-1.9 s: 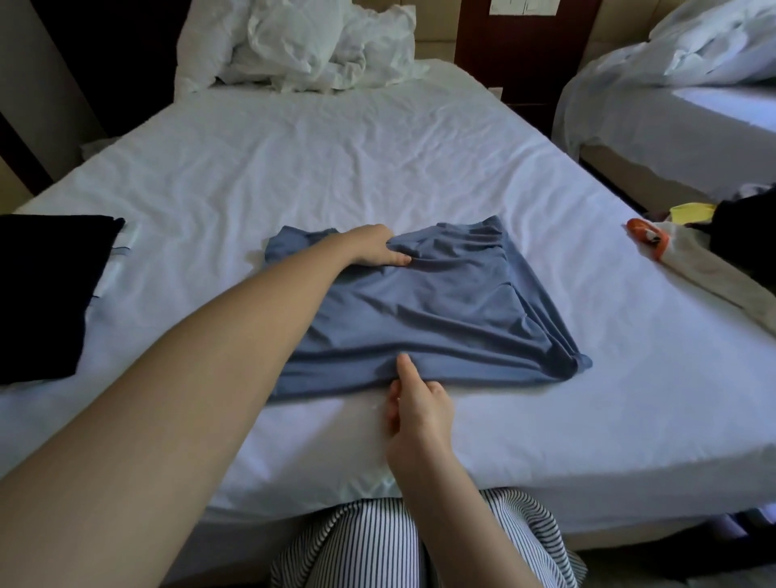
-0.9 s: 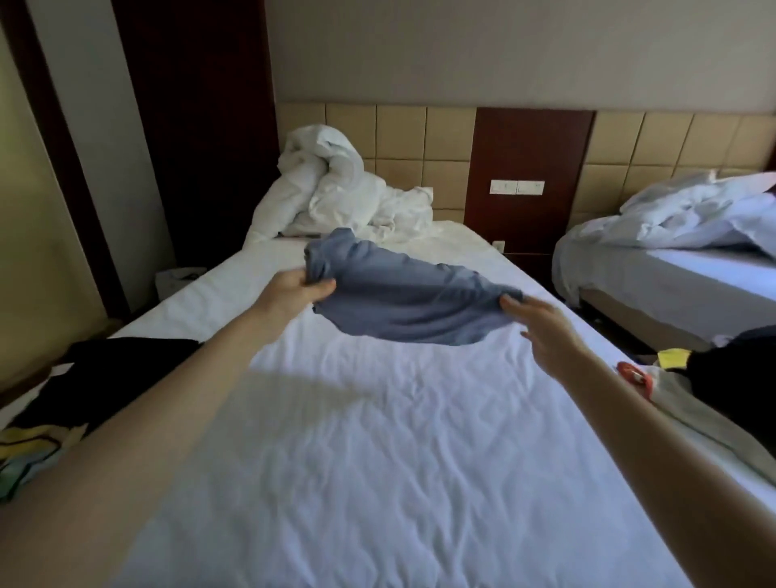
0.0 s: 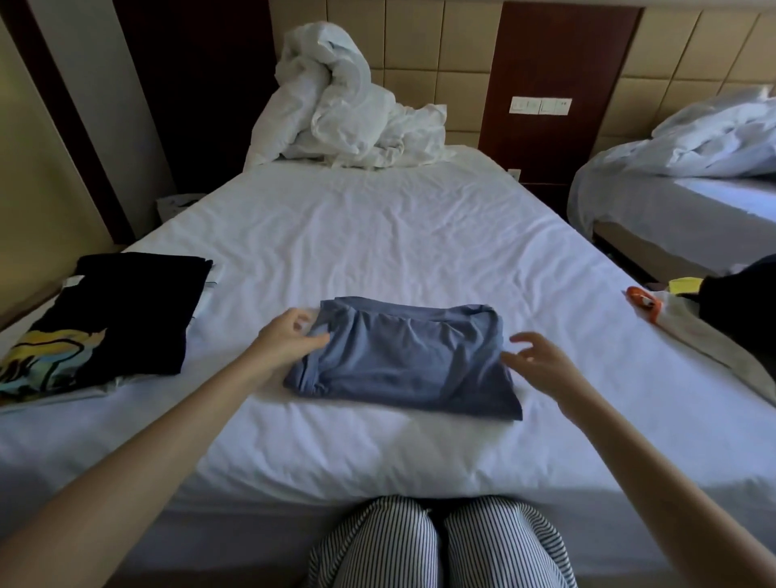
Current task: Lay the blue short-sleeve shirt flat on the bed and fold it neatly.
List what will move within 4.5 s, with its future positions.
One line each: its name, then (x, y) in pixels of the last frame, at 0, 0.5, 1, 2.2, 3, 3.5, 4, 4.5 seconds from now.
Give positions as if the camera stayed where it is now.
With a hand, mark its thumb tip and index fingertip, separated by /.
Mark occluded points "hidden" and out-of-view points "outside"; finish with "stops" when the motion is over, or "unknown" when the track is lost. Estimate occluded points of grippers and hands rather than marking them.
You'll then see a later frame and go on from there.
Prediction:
blue short-sleeve shirt: (409, 359) (407, 354) (402, 348) (410, 342) (382, 360) (386, 368) (301, 348) (124, 279)
left hand: (327, 335)/(314, 325) (362, 303)/(355, 305) (425, 340)/(426, 326) (334, 334)/(338, 309) (352, 349)/(318, 328) (325, 345)/(325, 314) (230, 309)/(245, 270) (72, 242)/(41, 201)
right hand: (499, 353)/(505, 342) (485, 297)/(493, 317) (424, 330)/(420, 326) (461, 394)/(449, 389) (397, 338)/(402, 313) (398, 340)/(384, 321) (305, 302)/(303, 281) (149, 275)/(176, 253)

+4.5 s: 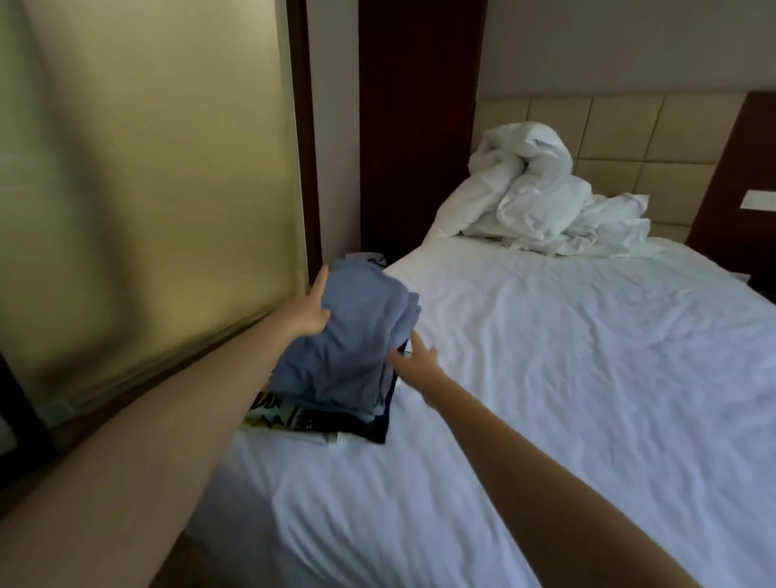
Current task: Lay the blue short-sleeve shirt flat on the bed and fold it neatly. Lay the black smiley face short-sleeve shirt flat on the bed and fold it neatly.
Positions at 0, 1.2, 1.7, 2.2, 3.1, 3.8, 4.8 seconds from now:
blue short-sleeve shirt: (352, 337) (340, 367) (351, 364) stops
left hand: (333, 303)/(322, 267) (348, 329)/(347, 299) (373, 347)/(371, 331) (353, 369)/(358, 348) (486, 457)/(497, 454) outside outside
right hand: (385, 345)/(403, 327) (324, 375)/(352, 348) (317, 422)/(345, 376) (320, 420)/(344, 379) (511, 488)/(490, 472) outside outside

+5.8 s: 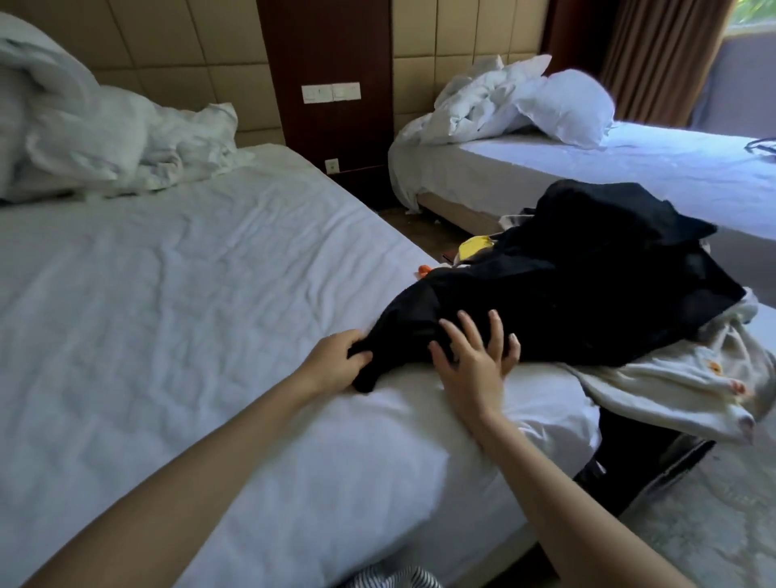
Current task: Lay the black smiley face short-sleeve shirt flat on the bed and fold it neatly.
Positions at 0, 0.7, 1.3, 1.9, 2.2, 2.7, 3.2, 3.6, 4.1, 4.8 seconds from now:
black smiley face short-sleeve shirt: (564, 285) (543, 398) (517, 387) (289, 389) (208, 411) (32, 432) outside outside outside (90, 231)
left hand: (368, 352)/(361, 358) (378, 373)/(360, 373) (365, 385)/(339, 387) (103, 287)/(71, 256) outside outside outside outside outside outside
right hand: (436, 339)/(446, 321) (416, 377)/(410, 344) (464, 275)/(486, 267) (337, 251)/(383, 258) (264, 254)/(269, 274) (151, 269)/(197, 247) (93, 180)/(97, 184) (145, 339)/(166, 316) (9, 447)/(134, 379) (154, 79)/(151, 81)

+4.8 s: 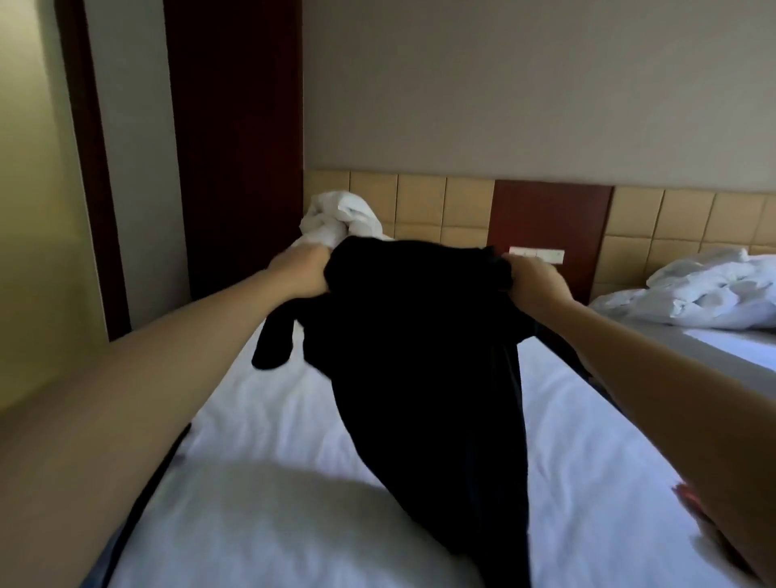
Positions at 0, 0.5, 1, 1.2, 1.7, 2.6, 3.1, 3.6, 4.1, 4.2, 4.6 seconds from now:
black smiley face short-sleeve shirt: (424, 364) (407, 318) (379, 484) (379, 492) (390, 536) (392, 575) outside outside outside outside outside
left hand: (329, 276)/(323, 280) (309, 284)/(322, 275) outside/(321, 545) outside/(313, 587) outside outside outside outside outside outside (617, 561)/(609, 531)
right hand: (509, 276)/(502, 275) (527, 279)/(521, 278) outside/(482, 544) outside outside outside outside outside/(641, 565) outside outside outside

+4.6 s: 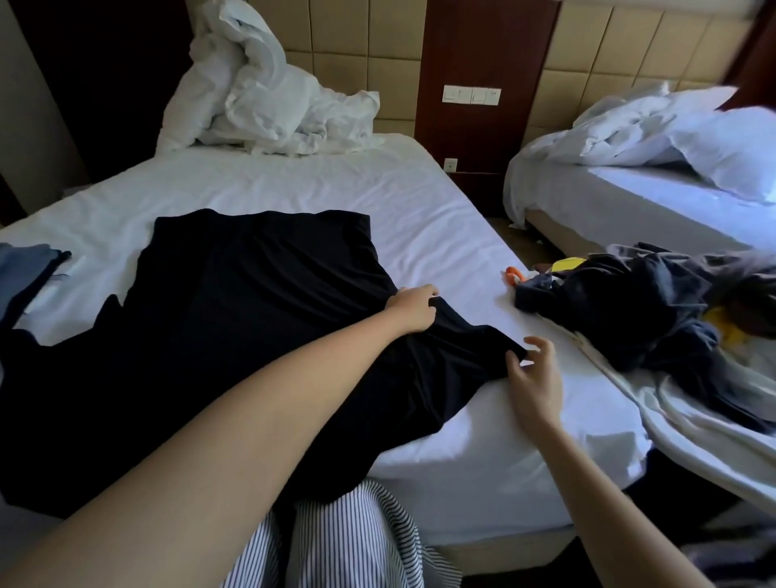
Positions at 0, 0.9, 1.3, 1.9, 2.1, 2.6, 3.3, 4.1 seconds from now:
black smiley face short-sleeve shirt: (249, 339) (246, 352) (244, 346) (239, 347) (238, 347) (238, 347) (248, 346) (211, 346)
left hand: (428, 309)/(433, 295) (340, 305)/(328, 321) (326, 312)/(320, 328) (302, 344)/(287, 321) (345, 355)/(347, 322) (246, 362)/(258, 348) outside (30, 465)/(49, 449)
right hand: (511, 353)/(522, 341) (395, 404)/(405, 359) (426, 425)/(390, 380) (390, 435)/(366, 396) (355, 421)/(353, 375) (259, 434)/(274, 378) (60, 388)/(78, 344) (112, 391)/(111, 356)

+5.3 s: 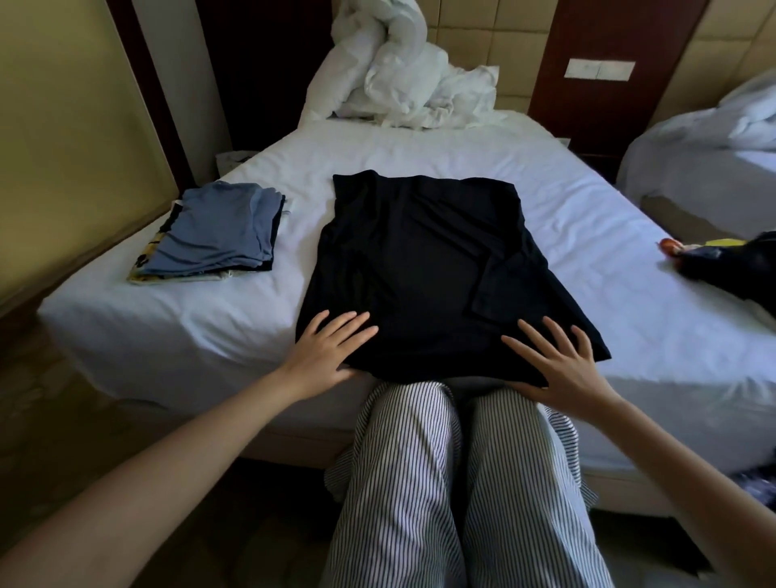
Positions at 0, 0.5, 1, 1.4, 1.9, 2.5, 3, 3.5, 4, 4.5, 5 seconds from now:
black smiley face short-sleeve shirt: (434, 276) (437, 266) (450, 298) (460, 319) (445, 248) (425, 252) (427, 238) (427, 238) (427, 238) (430, 235) (444, 242)
left hand: (355, 377)/(371, 328) (353, 334)/(369, 313) (368, 323)/(339, 372) (366, 289)/(353, 328) (366, 186)/(345, 207) (366, 196)/(354, 207) (425, 222)/(422, 215) (375, 214)/(375, 208) (341, 260)/(325, 252) (314, 260)/(308, 262) (359, 271)/(340, 245)
right hand: (504, 377)/(505, 339) (552, 359)/(520, 327) (561, 358)/(581, 384) (611, 327)/(597, 323) (535, 185)/(552, 201) (476, 194)/(481, 204) (427, 218)/(424, 213) (476, 213)/(474, 208) (516, 263)/(534, 252) (552, 268)/(554, 262) (441, 279)/(444, 281)

